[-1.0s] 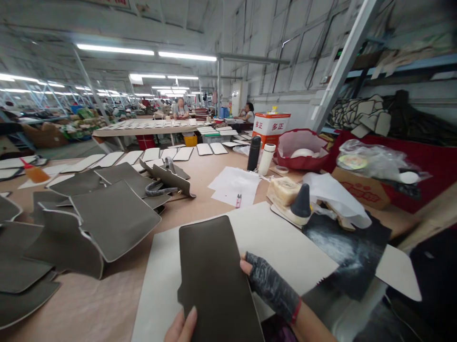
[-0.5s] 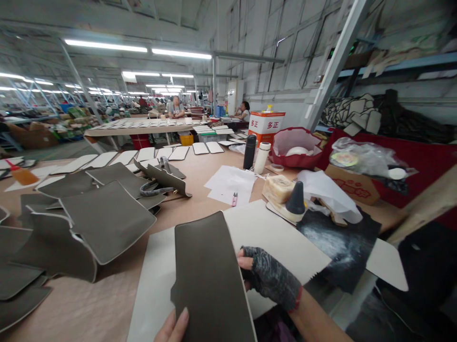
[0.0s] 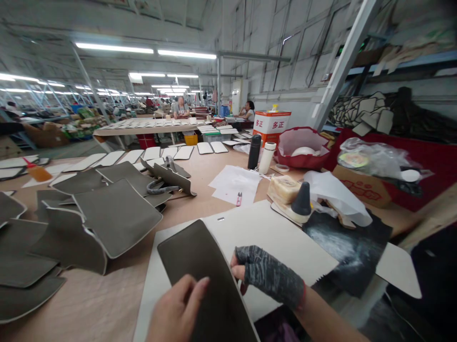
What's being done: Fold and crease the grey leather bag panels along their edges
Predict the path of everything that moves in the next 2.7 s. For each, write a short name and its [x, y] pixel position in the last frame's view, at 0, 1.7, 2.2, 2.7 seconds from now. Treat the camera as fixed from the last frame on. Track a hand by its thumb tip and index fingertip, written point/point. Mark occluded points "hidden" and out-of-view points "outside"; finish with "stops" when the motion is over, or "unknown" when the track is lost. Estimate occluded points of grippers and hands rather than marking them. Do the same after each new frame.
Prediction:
grey leather bag panel: [207, 283] [211, 268] [213, 257] [228, 275]
left hand: [204, 286]/[194, 308] [209, 254]/[206, 277] [203, 250]/[204, 243] [192, 264]/[197, 263]
right hand: [234, 274]/[234, 279] [246, 252]/[239, 243] unknown

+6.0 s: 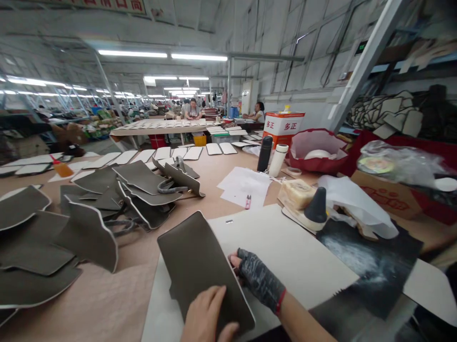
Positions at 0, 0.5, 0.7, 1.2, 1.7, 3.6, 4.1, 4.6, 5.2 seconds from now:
grey leather bag panel: [204, 274] [196, 282] [197, 284] [197, 284] [197, 285] [232, 298] [225, 305] [238, 321] [231, 330]
left hand: [232, 324]/[229, 294] [213, 273]/[211, 290] [215, 268]/[211, 290] [217, 271]/[218, 294] [213, 278]/[214, 295] [202, 270]/[207, 257] [215, 273]/[220, 273] [227, 270]/[230, 279] [232, 276]/[232, 290]
right hand: [229, 256]/[230, 267] [221, 269]/[223, 272] [220, 280]/[219, 281] [220, 284]/[215, 292] [220, 283]/[219, 286] unknown

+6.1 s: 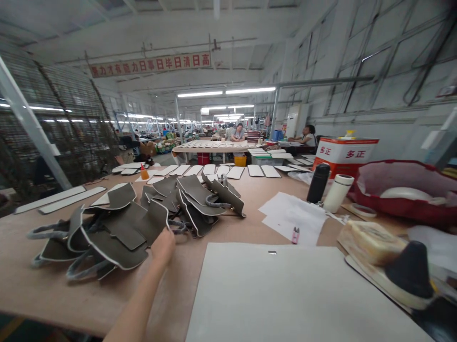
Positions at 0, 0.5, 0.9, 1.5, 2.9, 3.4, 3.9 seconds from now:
grey leather bag panel: [154, 223] [266, 303] [275, 306] [276, 295] [283, 281] [311, 304] [324, 331]
left hand: [173, 229]/[167, 224] [252, 337]/[271, 320] unknown

